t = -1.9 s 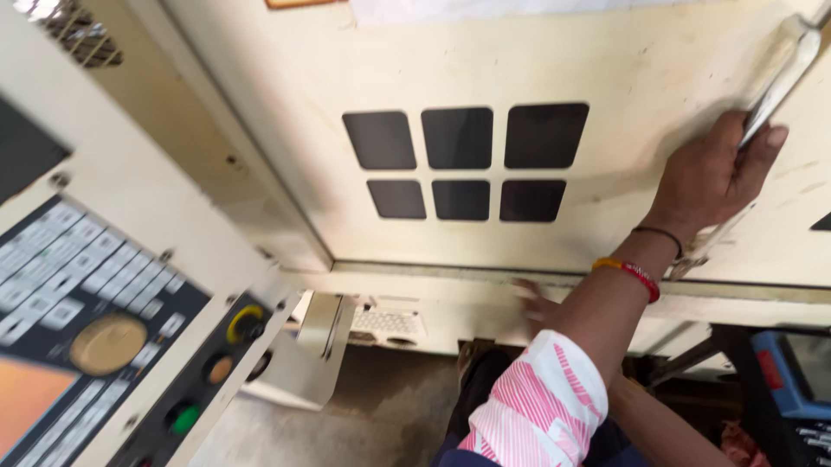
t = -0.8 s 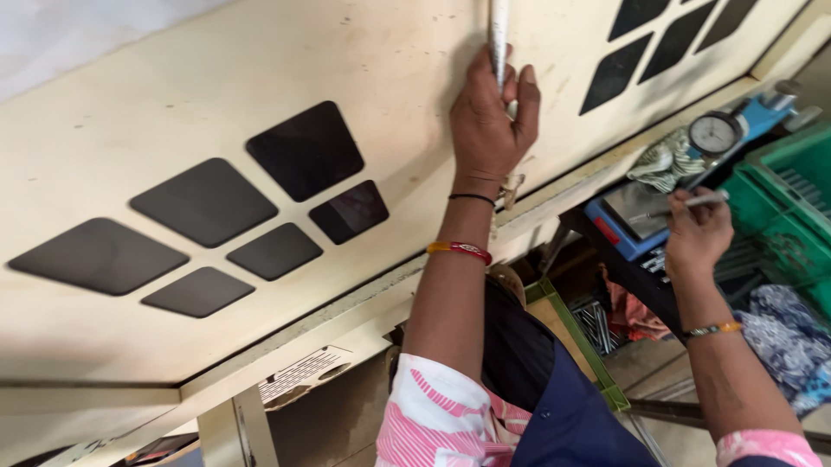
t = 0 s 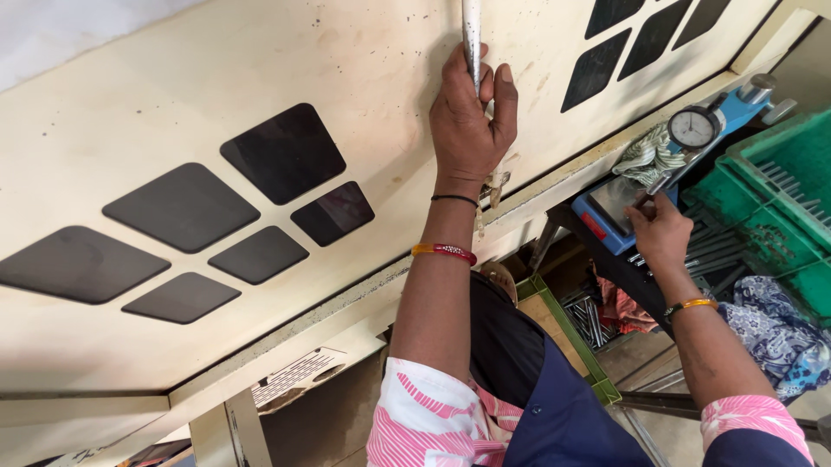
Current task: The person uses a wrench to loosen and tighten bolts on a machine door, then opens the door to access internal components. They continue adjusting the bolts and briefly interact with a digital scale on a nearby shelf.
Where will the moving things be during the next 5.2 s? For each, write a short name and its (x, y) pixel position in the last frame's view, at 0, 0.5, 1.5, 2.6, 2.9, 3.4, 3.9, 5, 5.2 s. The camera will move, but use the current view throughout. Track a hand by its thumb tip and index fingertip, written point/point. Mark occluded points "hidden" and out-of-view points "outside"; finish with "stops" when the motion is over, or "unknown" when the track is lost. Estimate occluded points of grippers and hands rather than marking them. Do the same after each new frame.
shiny machined steel rod: (653, 191) (651, 189) (651, 181) outside outside (800, 219) hidden hidden hidden
left hand: (506, 71)/(477, 44) (507, 72)/(479, 44) (504, 74)/(477, 46) (492, 78)/(468, 56) (491, 73)/(464, 56) (494, 69)/(462, 57) (498, 71)/(463, 57) (490, 77)/(460, 62) (491, 79)/(461, 63)
right hand: (629, 209)/(644, 202) (627, 205)/(642, 201) (631, 196)/(641, 190) outside outside (775, 206)/(777, 219) outside/(824, 192) (702, 271)/(727, 281) (708, 274)/(724, 301)

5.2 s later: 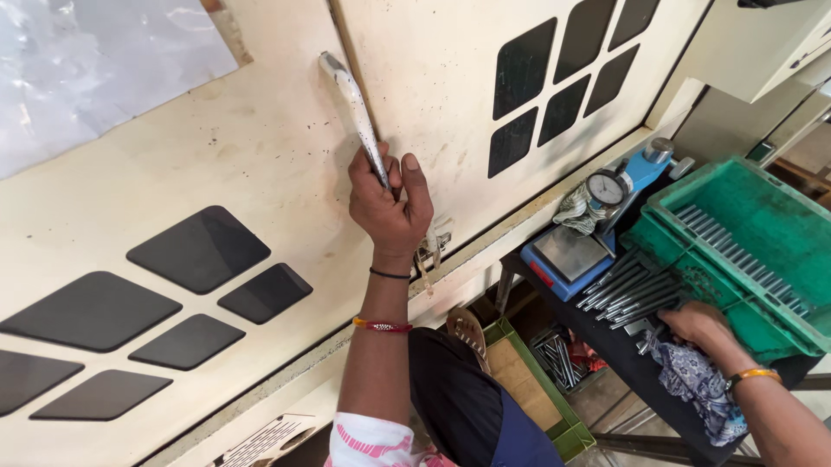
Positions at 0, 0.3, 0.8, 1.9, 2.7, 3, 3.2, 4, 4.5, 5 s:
dark gray steel rod: (660, 327) (703, 276) (625, 248) (426, 210) (418, 209) stops
left hand: (410, 157)/(381, 144) (411, 154)/(382, 142) (410, 157)/(384, 141) (438, 53)/(409, 48) (397, 40)/(370, 94) (393, 40)/(370, 96) (393, 38)/(370, 100) (395, 35)/(373, 101) (393, 43)/(376, 99) (393, 43)/(375, 98)
right hand: (657, 308)/(675, 334) (683, 277)/(685, 294) (607, 222)/(577, 245) (414, 198)/(418, 209) (406, 193)/(414, 209) stops

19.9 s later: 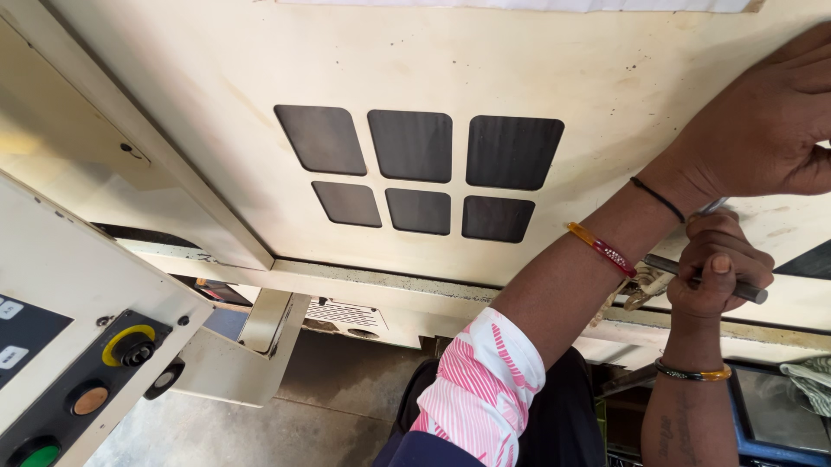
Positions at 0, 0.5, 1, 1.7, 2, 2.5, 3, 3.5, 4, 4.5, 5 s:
left hand: outside outside outside outside/(814, 141) outside/(819, 141) outside/(830, 137) outside/(824, 141) outside/(825, 139) outside/(829, 136) outside outside

